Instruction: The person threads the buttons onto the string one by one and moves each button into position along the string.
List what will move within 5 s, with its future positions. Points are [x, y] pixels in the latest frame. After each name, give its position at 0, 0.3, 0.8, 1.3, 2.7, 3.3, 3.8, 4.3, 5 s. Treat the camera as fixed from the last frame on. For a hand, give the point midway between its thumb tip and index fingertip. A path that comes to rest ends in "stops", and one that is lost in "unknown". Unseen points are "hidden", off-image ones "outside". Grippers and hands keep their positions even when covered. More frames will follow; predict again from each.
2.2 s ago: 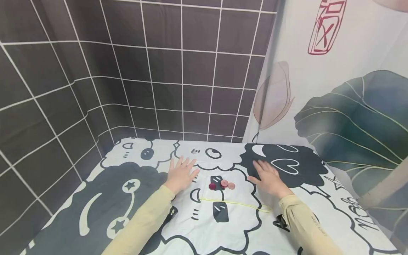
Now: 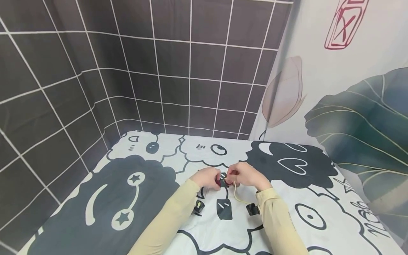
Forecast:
yellow string: [237, 196] [238, 196] [249, 185] [251, 185] hidden hidden [238, 185] [238, 187] [238, 189]
dark red button: [219, 181] [218, 180] [223, 171] [228, 166] [228, 164] [229, 162] [230, 163] [232, 164] [230, 161]
left hand: [221, 187] [221, 188] [227, 176] [232, 168] [232, 165] [231, 165] [232, 165] [233, 166] [230, 161]
right hand: [231, 181] [233, 178] [238, 169] [241, 166] [236, 166] [235, 165] [236, 162] [236, 162] [230, 163]

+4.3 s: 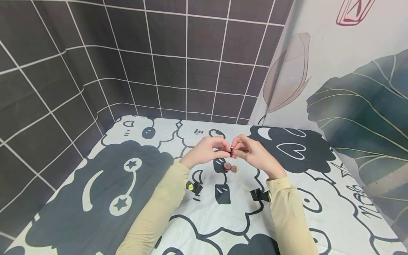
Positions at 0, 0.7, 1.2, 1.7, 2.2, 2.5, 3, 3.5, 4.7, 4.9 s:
yellow string: [238, 176] [237, 177] [238, 175] [242, 166] [235, 165] [231, 165] [224, 166] [224, 170] [225, 174] [224, 175]
dark red button: [231, 152] [229, 149] [230, 151] [235, 154] [241, 164] [246, 167] [251, 169] [252, 173] [251, 177] [251, 177]
left hand: [233, 155] [229, 149] [225, 147] [215, 149] [203, 157] [197, 159] [189, 162] [189, 164] [210, 155] [215, 155]
right hand: [236, 150] [229, 151] [232, 154] [236, 159] [243, 168] [248, 170] [254, 172] [255, 176] [236, 153] [226, 152]

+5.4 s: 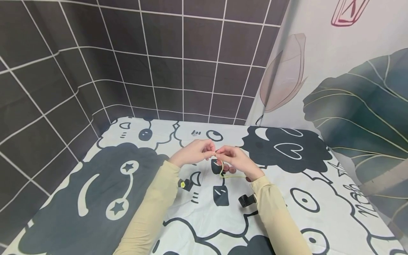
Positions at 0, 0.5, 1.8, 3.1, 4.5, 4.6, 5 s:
yellow string: [223, 176] [226, 175] [239, 182] [241, 183] [242, 185] [242, 186] [245, 180]
left hand: [217, 154] [220, 159] [208, 169] [228, 165] [226, 170] [226, 169] [229, 165]
right hand: [219, 157] [221, 159] [245, 165] [247, 166] [247, 169] [247, 169] [245, 163]

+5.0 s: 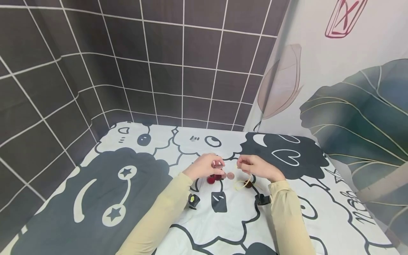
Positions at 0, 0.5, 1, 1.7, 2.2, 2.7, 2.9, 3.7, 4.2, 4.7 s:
yellow string: [244, 186] [252, 182] [254, 180] [253, 180] [253, 180] [253, 180] [253, 180] [241, 180] [240, 182] [243, 177]
pinkish-brown button: [218, 165] [220, 159] [223, 156] [225, 157] [225, 157] [225, 157] [225, 157] [227, 157] [228, 160] [231, 160]
left hand: [227, 170] [229, 165] [229, 159] [231, 160] [231, 160] [228, 159] [229, 161] [229, 160] [228, 161] [225, 160]
right hand: [243, 168] [238, 163] [235, 159] [232, 160] [233, 160] [231, 161] [231, 161] [231, 159] [233, 161] [238, 162]

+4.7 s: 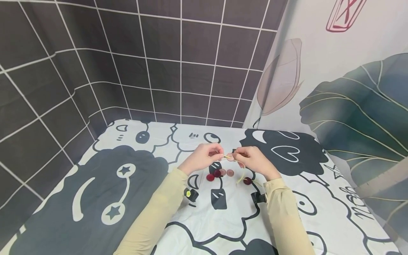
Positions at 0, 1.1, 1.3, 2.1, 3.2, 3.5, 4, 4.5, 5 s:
yellow string: [242, 174] [227, 159] [227, 160] [226, 162] [223, 169] [222, 168] [236, 170] [250, 177] [254, 182]
pinkish-brown button: [230, 157] [238, 167] [239, 169] [248, 178] stops
left hand: [225, 157] [212, 149] [210, 148] [204, 147] [214, 149] [218, 150] [219, 151] [218, 164] [215, 178]
right hand: [238, 159] [245, 169] [248, 171] [255, 180] [236, 152] [221, 148] [225, 153] [226, 154] [226, 156]

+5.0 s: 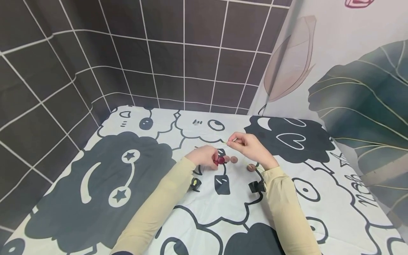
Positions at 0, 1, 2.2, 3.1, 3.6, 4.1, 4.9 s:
bright red button: [215, 162] [216, 150] [219, 147] [220, 147] [221, 147] stops
left hand: [219, 166] [220, 153] [222, 148] [223, 149] stops

